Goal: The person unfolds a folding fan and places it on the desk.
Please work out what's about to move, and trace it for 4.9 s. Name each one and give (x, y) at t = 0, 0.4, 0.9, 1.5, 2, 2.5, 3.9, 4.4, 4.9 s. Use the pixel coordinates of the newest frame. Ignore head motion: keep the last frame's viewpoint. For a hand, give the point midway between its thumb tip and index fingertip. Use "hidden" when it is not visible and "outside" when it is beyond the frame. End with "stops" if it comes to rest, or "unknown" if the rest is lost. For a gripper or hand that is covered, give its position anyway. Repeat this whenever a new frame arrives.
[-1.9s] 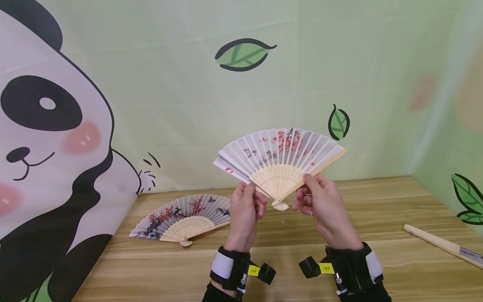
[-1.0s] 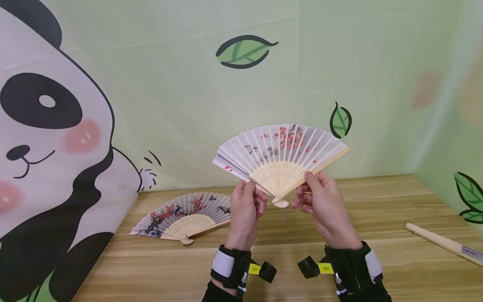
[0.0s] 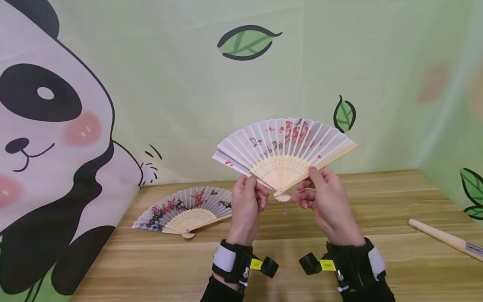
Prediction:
white folding fan with red flowers: (283, 153) (283, 152) (283, 152) (284, 151) (288, 151) (289, 149) (323, 180) (322, 198) (322, 201)
left hand: (254, 176) (253, 175) (252, 174) (252, 176) (253, 176) (255, 176) (257, 192) (262, 203) (259, 208)
right hand: (299, 167) (300, 165) (300, 165) (302, 164) (307, 163) (311, 163) (341, 185) (337, 200) (336, 207)

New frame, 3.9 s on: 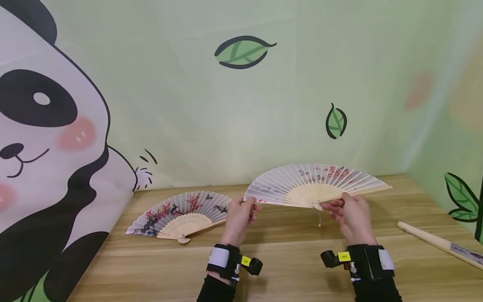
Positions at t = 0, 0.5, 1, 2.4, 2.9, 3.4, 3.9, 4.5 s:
white folding fan with red flowers: (315, 184) (315, 201) (315, 205) (323, 205) stops
folding fan with birds and blossoms: (448, 247) (448, 247) (448, 247) (448, 247) (448, 247) (444, 242) (469, 253) (470, 227)
left hand: (252, 196) (257, 207) (254, 211) (271, 201) (364, 199) (399, 218) (404, 230) (392, 233)
right hand: (332, 188) (329, 203) (328, 210) (362, 198) (418, 208) unknown

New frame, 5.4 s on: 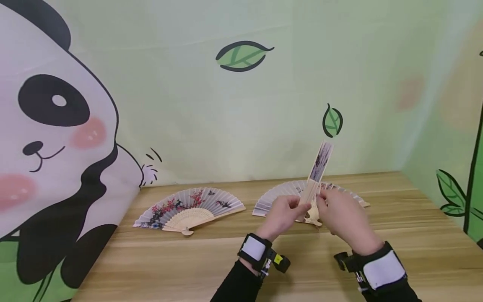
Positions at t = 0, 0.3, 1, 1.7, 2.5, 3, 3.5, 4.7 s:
folding fan with birds and blossoms: (315, 177) (286, 172) (265, 171) (253, 183) (255, 181) (256, 180) (259, 181) (261, 178)
left hand: (303, 203) (282, 198) (266, 195) (250, 187) stops
right hand: (310, 200) (286, 190) (262, 182) (254, 191) (256, 190) (257, 190) (262, 189) (269, 186)

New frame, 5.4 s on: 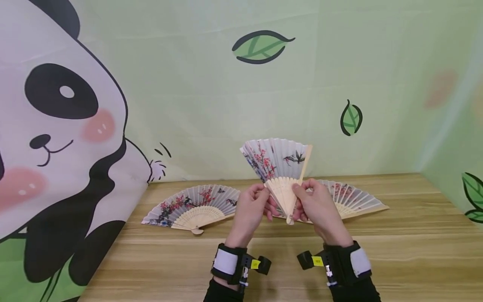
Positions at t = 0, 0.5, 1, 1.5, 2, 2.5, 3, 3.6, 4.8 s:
folding fan with birds and blossoms: (281, 177) (281, 175) (282, 172) (281, 170) (281, 168) (282, 165) (282, 164) (281, 161) (280, 159)
left hand: (267, 186) (265, 186) (263, 186) (262, 183) (258, 183) (255, 181) (255, 181) (251, 180) (249, 177)
right hand: (288, 185) (292, 182) (294, 182) (293, 181) (294, 180) (295, 179) (296, 177) stops

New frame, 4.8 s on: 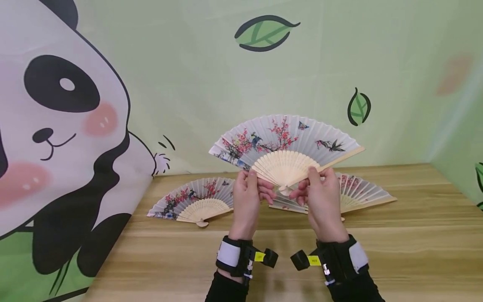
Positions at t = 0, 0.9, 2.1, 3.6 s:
folding fan with birds and blossoms: (285, 151) (286, 149) (291, 154) (265, 240)
left hand: (253, 170) (252, 170) (255, 178) (238, 256)
right hand: (303, 167) (305, 167) (310, 173) (288, 252)

